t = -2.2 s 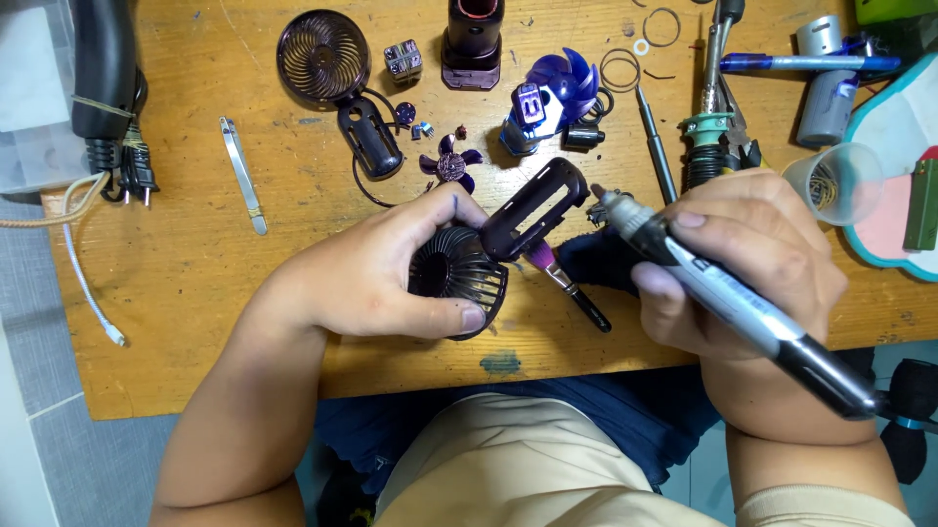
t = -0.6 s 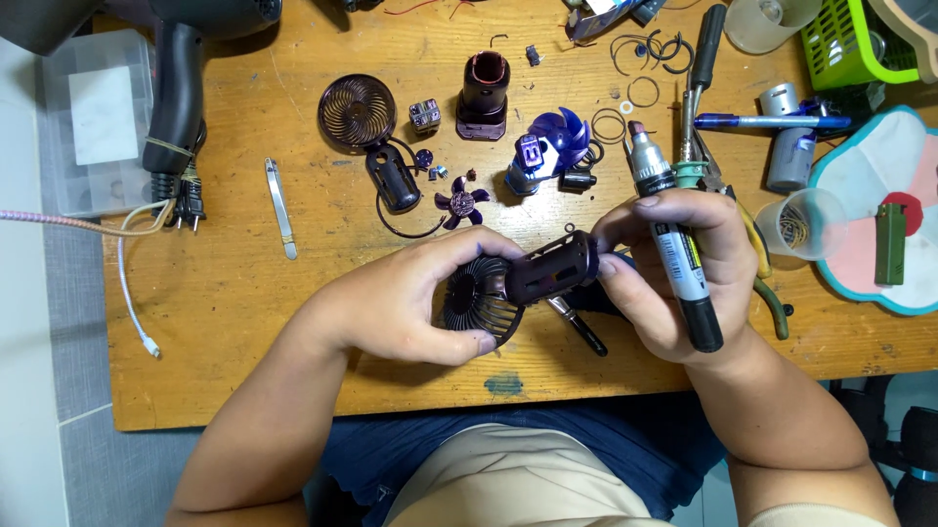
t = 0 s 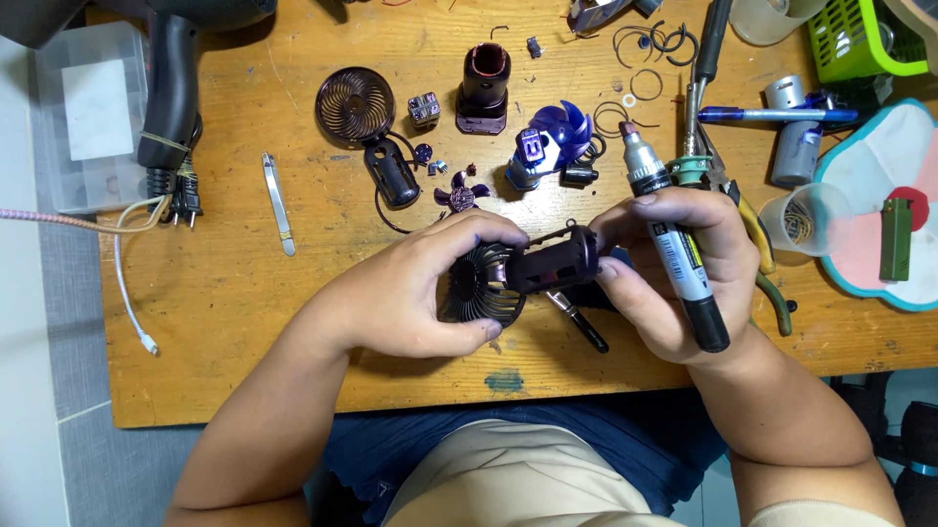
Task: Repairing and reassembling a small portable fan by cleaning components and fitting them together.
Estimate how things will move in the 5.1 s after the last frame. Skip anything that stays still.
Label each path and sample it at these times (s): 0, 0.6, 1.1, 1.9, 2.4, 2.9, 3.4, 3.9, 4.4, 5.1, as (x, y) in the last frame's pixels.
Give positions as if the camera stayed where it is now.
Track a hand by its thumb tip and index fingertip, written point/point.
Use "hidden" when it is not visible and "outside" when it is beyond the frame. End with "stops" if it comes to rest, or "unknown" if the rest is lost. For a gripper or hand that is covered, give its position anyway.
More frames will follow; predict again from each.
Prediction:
dark purple fan housing with grille and slotted handle: (516, 272) (516, 263) (509, 265) (474, 223) (474, 224) (476, 223) (477, 222) (479, 220) (477, 222) (474, 230)
silver and black marker: (676, 242) (680, 249) (656, 271) (715, 295) (675, 300) (671, 315) (679, 290) (631, 314) (665, 321) (677, 324)
left hand: (491, 327)/(523, 245) (492, 314)/(520, 231) (509, 304)/(506, 217) (458, 257)/(482, 169) (458, 266)/(479, 162) (461, 269)/(482, 163) (464, 277)/(481, 166) (468, 275)/(481, 164) (463, 266)/(481, 173) (454, 265)/(482, 186)
right hand: (605, 269)/(645, 215) (610, 278)/(652, 227) (590, 301)/(627, 261) (678, 309)/(670, 237) (612, 307)/(624, 242) (604, 318)/(625, 258) (612, 280)/(638, 224) (568, 315)/(588, 268) (598, 318)/(623, 263) (612, 328)/(620, 261)

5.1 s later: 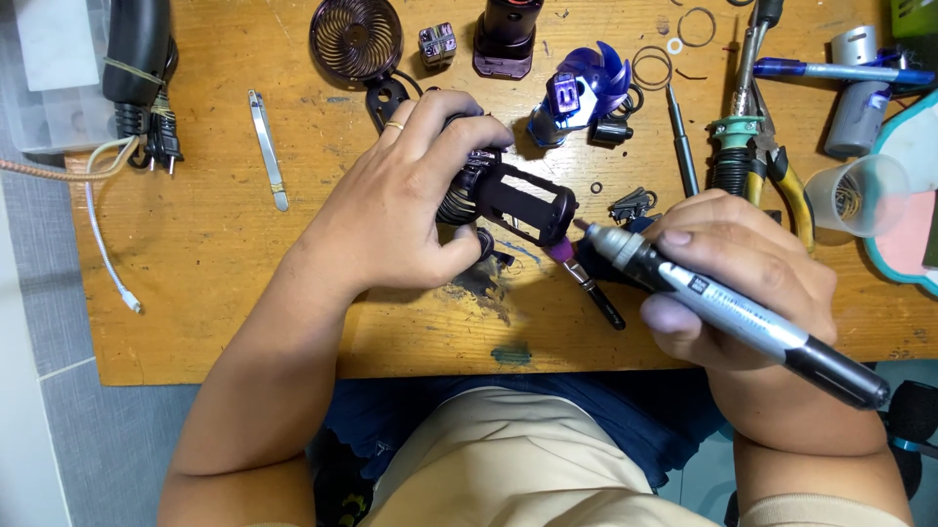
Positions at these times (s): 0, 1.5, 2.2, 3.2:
dark purple fan housing with grille and slotted handle: (491, 190) (490, 192) (493, 198) (518, 237)
silver and black marker: (730, 313) (713, 330) (719, 315) (721, 176)
left hand: (466, 229)/(503, 138) (469, 204)/(503, 134) (448, 199)/(517, 143) (484, 227)/(537, 153)
right hand: (650, 313)/(665, 235) (622, 338)/(625, 268) (638, 335)/(624, 269) (670, 201)/(695, 139)

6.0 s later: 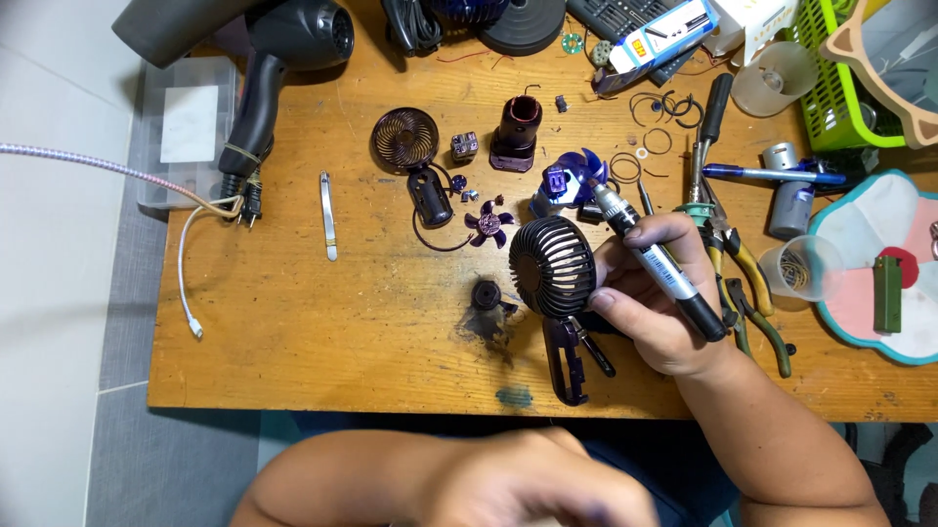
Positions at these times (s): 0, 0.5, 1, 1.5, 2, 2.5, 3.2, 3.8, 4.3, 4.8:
dark purple fan housing with grille and slotted handle: (555, 296) (551, 285) (543, 278) (482, 236) (478, 223) (477, 225) (478, 229) (481, 238) stops
silver and black marker: (660, 261) (659, 259) (655, 255) (654, 280) (631, 336) (620, 349) (615, 349) (601, 344) (614, 340) (594, 332)
left hand: outside (508, 246)/(516, 180) (522, 243)/(535, 193) (453, 183)/(479, 166) (443, 162)/(465, 159) (437, 160)/(465, 152) (447, 169)/(466, 157) (459, 178)/(476, 163) stops
right hand: (601, 301)/(636, 246) (595, 292)/(636, 237) (585, 287)/(630, 233) (631, 286)/(626, 246) (588, 343)/(575, 302) (576, 364)/(562, 316) (567, 367)/(554, 321) (556, 360)/(542, 320) (568, 354)/(557, 319) (549, 344)/(542, 301)

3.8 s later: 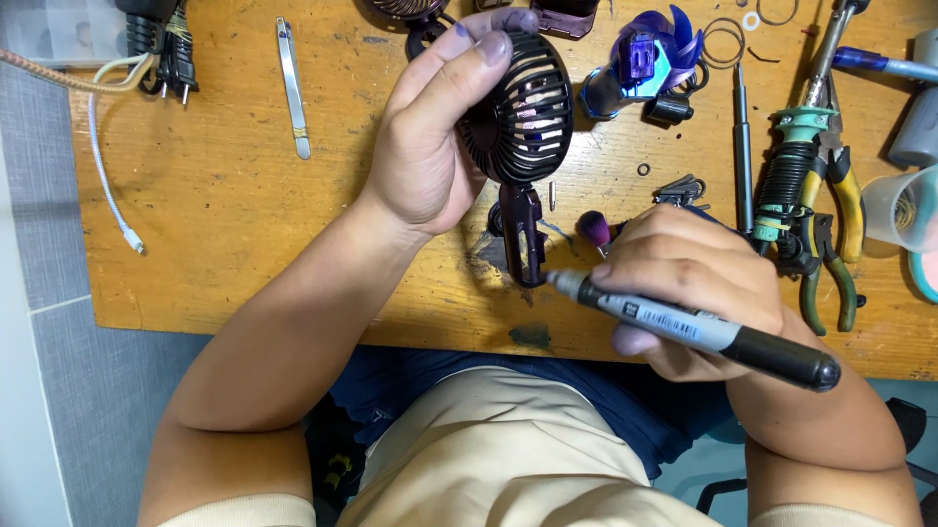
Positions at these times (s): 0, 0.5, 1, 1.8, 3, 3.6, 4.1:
dark purple fan housing with grille and slotted handle: (519, 149) (521, 155) (521, 157) (528, 163) (537, 179) stops
silver and black marker: (689, 329) (705, 323) (680, 310) (686, 309) (687, 309) (684, 313) (694, 302)
left hand: (495, 46)/(523, 20) (501, 53)/(534, 27) (501, 52)/(529, 28) (511, 64)/(542, 39) (540, 95)/(559, 58) (540, 89)/(557, 55) (543, 96)/(565, 61)
right hand: (621, 346)/(600, 280) (634, 335)/(620, 279) (610, 319)/(604, 254) (615, 315)/(605, 253) (619, 324)/(601, 262) (618, 325)/(599, 266) (626, 303)/(616, 241)

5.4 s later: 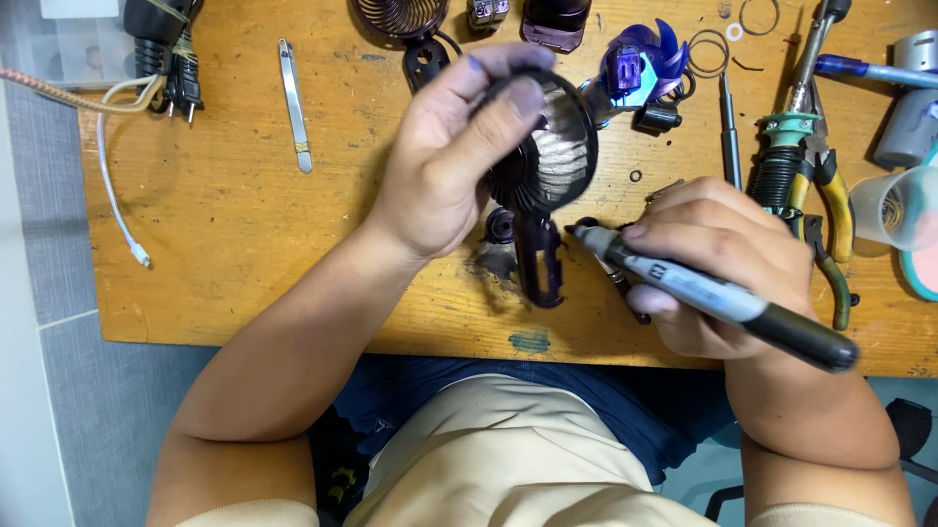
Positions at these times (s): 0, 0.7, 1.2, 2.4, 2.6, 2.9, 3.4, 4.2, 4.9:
dark purple fan housing with grille and slotted handle: (539, 179) (535, 12) (569, 99) (615, 164) (611, 159) (613, 170) (616, 173) (617, 176) (605, 188)
silver and black marker: (711, 294) outside (926, 288) (839, 278) (834, 295) (828, 292) (781, 305) (815, 305) (823, 313)
left hand: (529, 98)/(545, 57) (459, 42)/outside (507, 104)/(513, 67) (569, 223)/(590, 170) (567, 200)/(584, 166) (584, 223)/(602, 167) (594, 225)/(612, 181) (589, 223)/(590, 193) (581, 224)/(570, 198)
right hand: (635, 299)/(631, 240) outside (872, 290)/(894, 206) (751, 258)/(797, 205) (741, 277)/(792, 219) (738, 268)/(791, 219) (696, 283)/(745, 229) (723, 283)/(772, 237) (734, 288)/(778, 242)

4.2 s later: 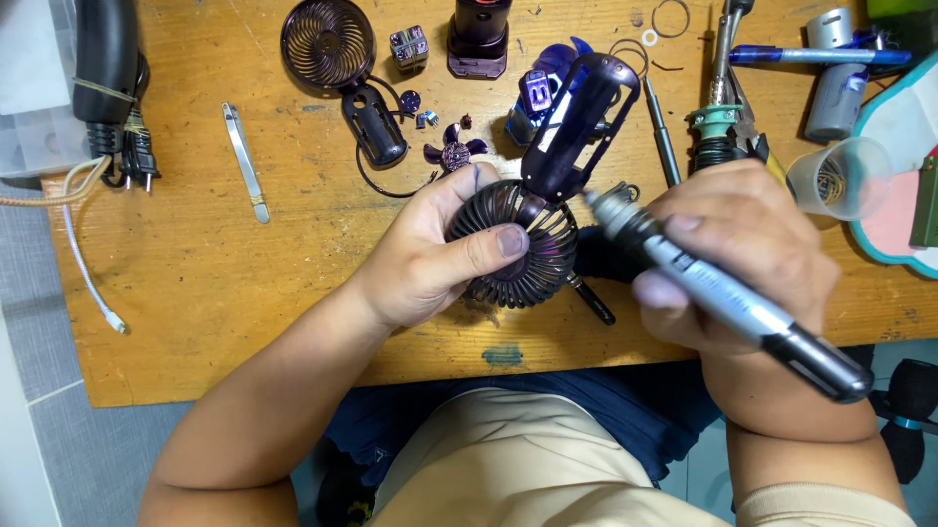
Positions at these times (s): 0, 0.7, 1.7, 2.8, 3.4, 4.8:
dark purple fan housing with grille and slotted handle: (538, 193) (528, 206) (474, 231) (474, 235) (469, 244) (473, 252)
silver and black marker: (724, 294) (733, 301) (646, 282) (682, 260) (682, 296) (767, 274)
left hand: (517, 241)/(520, 211) (508, 243)/(500, 219) (448, 258)/(443, 243) (461, 264)/(446, 247) (437, 264)/(428, 250) (440, 282)/(441, 252)
right hand: (641, 283)/(679, 234) (652, 287)/(686, 238) (587, 285)/(597, 223) (607, 249)/(636, 194) (605, 294)/(628, 229) (716, 294)/(728, 216)

